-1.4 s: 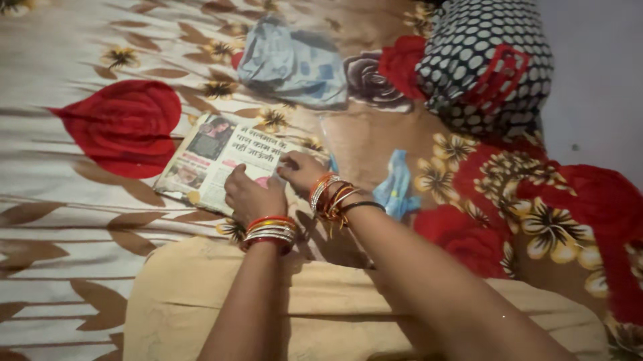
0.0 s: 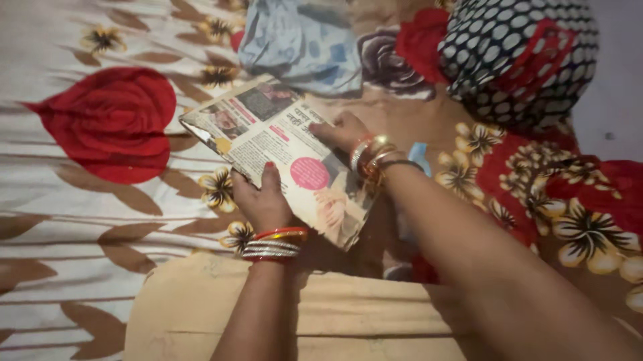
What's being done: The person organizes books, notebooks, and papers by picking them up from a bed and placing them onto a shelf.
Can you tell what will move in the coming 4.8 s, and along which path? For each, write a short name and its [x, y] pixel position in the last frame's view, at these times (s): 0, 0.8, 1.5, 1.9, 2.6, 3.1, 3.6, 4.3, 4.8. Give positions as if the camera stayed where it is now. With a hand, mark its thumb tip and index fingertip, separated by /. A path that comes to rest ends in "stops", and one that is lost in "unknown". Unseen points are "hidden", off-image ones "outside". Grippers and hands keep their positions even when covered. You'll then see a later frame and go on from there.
newspaper-covered book: [281, 160] [411, 131] [354, 178] [346, 177] [353, 165] stops
light blue patterned plastic packet: [299, 48] [299, 48] [299, 48] [299, 48] [312, 47] [325, 59] [331, 126] [459, 142] [640, 129]
left hand: [272, 166]/[256, 155] [389, 163]/[367, 111] [324, 202]/[300, 169] [328, 197]/[303, 156] [283, 59]/[249, 68] [308, 85]/[301, 90] [336, 160]/[307, 162] [415, 147]/[411, 143] [578, 132]/[565, 113]
right hand: [312, 128]/[331, 126] [452, 122]/[447, 127] [376, 178]/[384, 170] [370, 176]/[393, 155] [345, 141]/[356, 114] [350, 98]/[346, 105] [350, 140]/[345, 145] [493, 167]/[476, 157] outside

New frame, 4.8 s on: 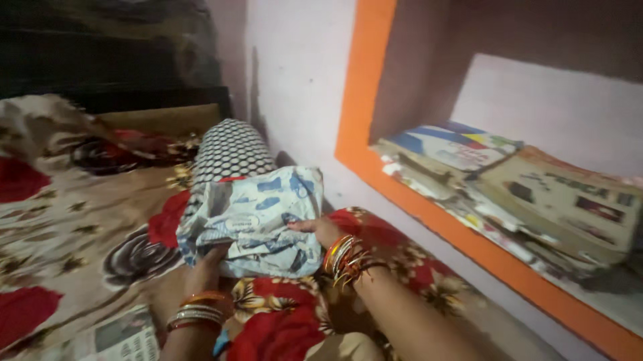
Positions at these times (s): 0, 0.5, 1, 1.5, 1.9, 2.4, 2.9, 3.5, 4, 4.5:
newspaper-covered book: [109, 343] [109, 343] [109, 343] [109, 343] [109, 343] [109, 343] outside [153, 359] [233, 180] [464, 146]
light blue patterned plastic packet: [255, 224] [362, 161] [427, 133] [446, 137] [452, 135] [440, 133] stops
left hand: [225, 245]/[222, 236] [326, 170]/[319, 172] [385, 128]/[376, 131] [423, 147]/[406, 134] [423, 141]/[408, 142] [295, 192]/[290, 189] [156, 353]/[120, 359] outside [202, 198]/[203, 193] [437, 129]/[424, 140]
right hand: [291, 225]/[285, 226] [397, 168]/[389, 169] [456, 138]/[444, 145] [460, 141]/[462, 155] [461, 145]/[473, 128] [301, 197]/[316, 183] [207, 326]/[214, 326] outside [279, 191]/[275, 192] [496, 151]/[505, 157]

